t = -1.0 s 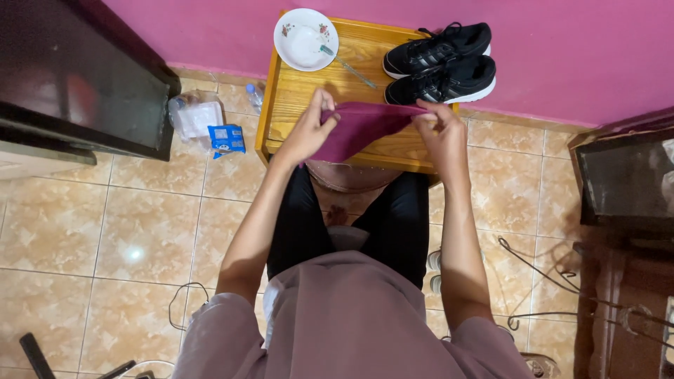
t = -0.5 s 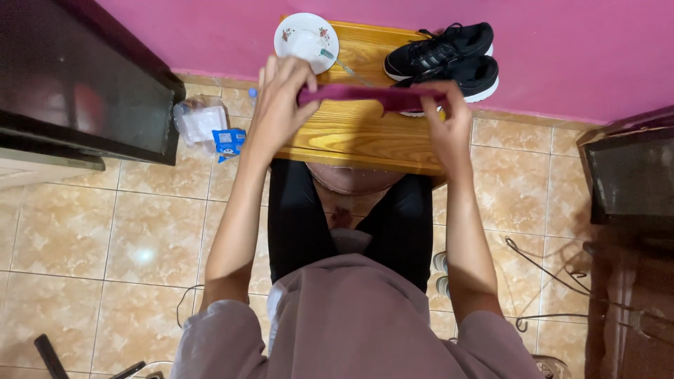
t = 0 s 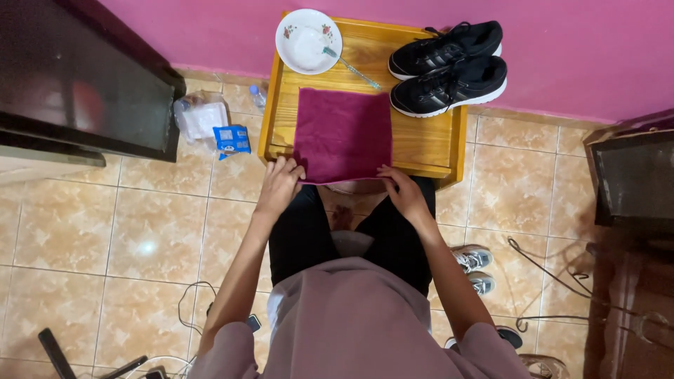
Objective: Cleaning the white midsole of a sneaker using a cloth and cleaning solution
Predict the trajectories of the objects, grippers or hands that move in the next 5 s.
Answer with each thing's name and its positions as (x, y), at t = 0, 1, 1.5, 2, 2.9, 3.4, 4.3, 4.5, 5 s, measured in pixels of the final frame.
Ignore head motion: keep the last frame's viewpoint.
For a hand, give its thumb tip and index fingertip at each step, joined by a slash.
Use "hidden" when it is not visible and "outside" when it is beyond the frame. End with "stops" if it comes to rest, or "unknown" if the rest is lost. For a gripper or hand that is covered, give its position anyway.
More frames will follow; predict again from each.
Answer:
magenta cleaning cloth: (343, 137) (352, 81) (346, 124) (349, 130) (351, 128) stops
left hand: (300, 184)/(301, 178) (301, 112)/(301, 102) (297, 171)/(300, 160) (306, 155)/(300, 151) (303, 165)/(304, 150) (301, 140)/(300, 147) (299, 141)/(299, 132) (305, 143)/(309, 139) (303, 138)/(304, 138)
right hand: (386, 181)/(377, 172) (425, 109)/(419, 113) (400, 163)/(394, 163) (398, 159)/(401, 156) (396, 171)/(404, 168) (400, 148)/(398, 150) (398, 147)/(405, 141) (404, 153)/(393, 146) (398, 146)/(396, 144)

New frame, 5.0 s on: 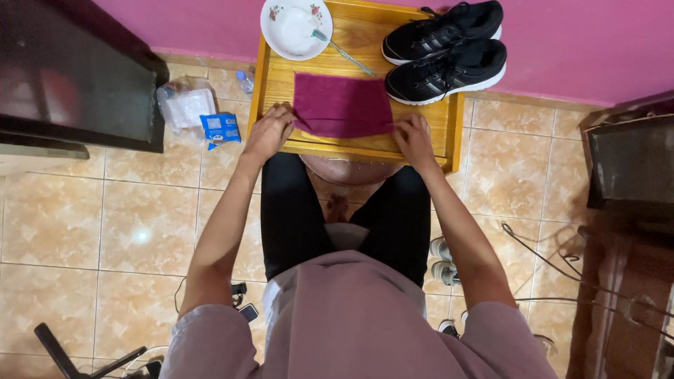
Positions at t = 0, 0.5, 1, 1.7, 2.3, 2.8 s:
magenta cleaning cloth: (342, 106) (341, 105) (342, 114) (346, 121) stops
left hand: (293, 124)/(294, 124) (294, 123)/(289, 124) (291, 126)/(289, 124) (299, 141)/(297, 132) (303, 140)/(299, 132) (302, 125)/(299, 122)

